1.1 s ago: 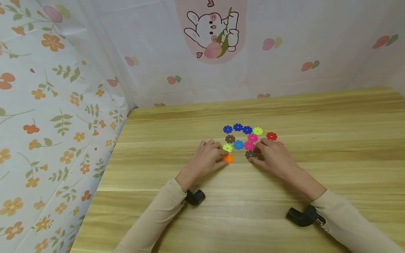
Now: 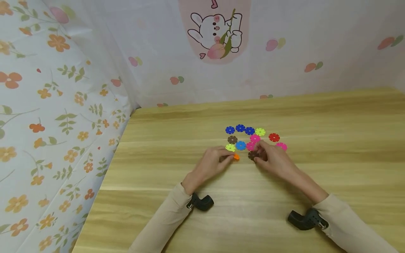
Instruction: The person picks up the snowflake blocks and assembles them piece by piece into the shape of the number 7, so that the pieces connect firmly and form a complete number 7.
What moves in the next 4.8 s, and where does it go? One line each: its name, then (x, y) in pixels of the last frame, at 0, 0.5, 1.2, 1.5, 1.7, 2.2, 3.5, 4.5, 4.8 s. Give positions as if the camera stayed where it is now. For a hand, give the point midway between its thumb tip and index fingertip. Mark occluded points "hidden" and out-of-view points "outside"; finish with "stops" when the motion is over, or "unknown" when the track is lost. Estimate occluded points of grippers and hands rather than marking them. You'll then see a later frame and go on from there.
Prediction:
brown snowflake block: (252, 155) (251, 155) (247, 155) (246, 154) (246, 153) (246, 154) (245, 158) (244, 156) (242, 154)
right hand: (258, 157) (255, 157) (250, 155) (250, 153) (250, 154) (249, 155) (267, 142) (280, 136) (273, 133)

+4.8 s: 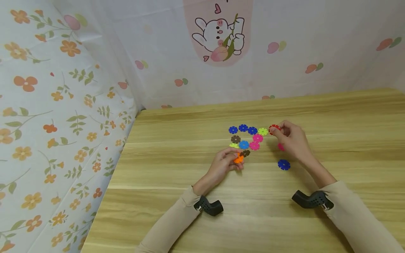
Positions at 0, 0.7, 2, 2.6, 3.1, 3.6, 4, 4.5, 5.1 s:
orange snowflake block: (239, 159) (238, 159) (240, 160) (239, 161) (237, 163) (230, 161) (225, 160) (219, 158) (220, 160)
brown snowflake block: (245, 153) (245, 154) (246, 156) (244, 157) (243, 159) hidden hidden hidden (226, 157)
red snowflake block: (274, 129) (254, 153) (252, 157) (251, 158) (250, 158) (240, 155) (232, 153) (235, 154) (237, 156)
left hand: (243, 154) (243, 154) (244, 155) (244, 156) (244, 154) (238, 158) (231, 155) (233, 156) (235, 159)
right hand: (276, 133) (257, 153) (253, 155) (253, 157) (252, 158) (249, 155) (239, 148) (240, 149) (242, 149)

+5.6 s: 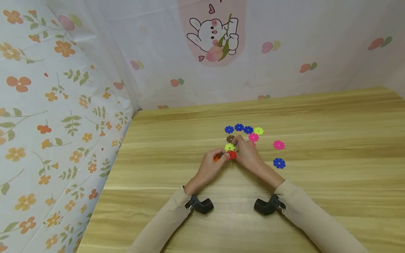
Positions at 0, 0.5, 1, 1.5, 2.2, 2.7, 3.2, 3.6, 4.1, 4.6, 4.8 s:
yellow-green snowflake block: (230, 148) (235, 147) (244, 151) (241, 154) (241, 155) stops
left hand: (231, 158) (232, 155) (233, 156) (233, 156) (236, 158) (236, 157) (239, 159) (238, 158) stops
right hand: (237, 149) (238, 151) (249, 152) (246, 154) (246, 156) (243, 156) (241, 159) (258, 145) (269, 129) (266, 128) (264, 129)

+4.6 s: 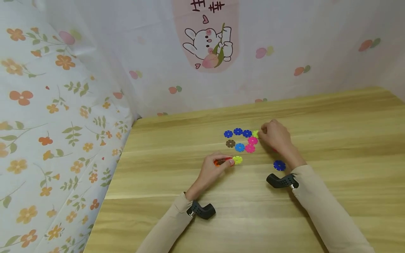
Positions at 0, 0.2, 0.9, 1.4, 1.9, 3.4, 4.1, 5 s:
orange snowflake block: (216, 163) (216, 163) (215, 161) (215, 161) (216, 161) (215, 162) (216, 164) (222, 187)
brown snowflake block: (221, 162) (220, 162) (220, 160) (219, 160) (220, 160) (219, 161) (220, 164) (227, 180)
red snowflake block: (228, 159) (227, 159) (227, 157) (227, 157) (227, 157) (227, 158) (227, 162) (232, 172)
yellow-green snowflake block: (256, 134) (256, 134) (261, 128) (262, 132) (247, 157) (242, 158) (241, 160) (238, 160)
right hand: (263, 131) (261, 132) (266, 126) (269, 131) (253, 155) (245, 154) (244, 157) (240, 156)

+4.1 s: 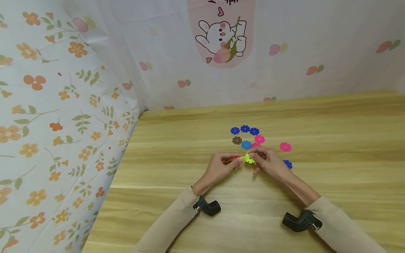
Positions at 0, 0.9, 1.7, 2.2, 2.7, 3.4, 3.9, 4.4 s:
orange snowflake block: (223, 161) (229, 184) (242, 187) (240, 186) (239, 186) (238, 186) (237, 185) (235, 184)
brown snowflake block: (228, 161) (234, 177) (242, 180) (240, 178) (239, 179) (238, 178) (237, 178) (234, 177)
red snowflake block: (235, 159) (239, 170) (242, 170) (239, 169) stops
yellow-green snowflake block: (249, 158) (248, 158) (243, 153) (239, 152) stops
light blue snowflake block: (246, 145) (246, 145) (246, 145) (246, 145) (246, 145) (246, 145) (246, 143) (265, 138)
left hand: (245, 159) (242, 154) (245, 157) (242, 154) stops
right hand: (252, 155) (248, 154) (249, 152) (263, 136) (242, 139) (248, 142) (250, 144) (266, 142)

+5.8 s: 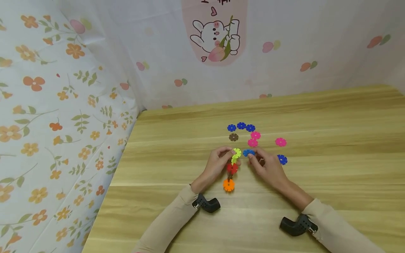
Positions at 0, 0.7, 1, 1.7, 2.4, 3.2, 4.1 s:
orange snowflake block: (229, 185) (230, 186) (233, 187) (240, 190) (244, 193) (240, 192) (241, 192)
brown snowflake block: (230, 176) (231, 178) (234, 178) (240, 182) stops
red snowflake block: (232, 168) (233, 168) (235, 169) (239, 173) stops
yellow-green snowflake block: (234, 160) (235, 161) (236, 162) (239, 165) stops
pink snowflake block: (281, 142) (281, 142) (281, 142) (281, 142) (281, 142) (282, 143) (252, 151)
left hand: (238, 153) (238, 154) (239, 155) (242, 158) stops
right hand: (252, 157) (249, 157) (249, 158) (249, 158) (265, 146) (286, 141) (254, 149)

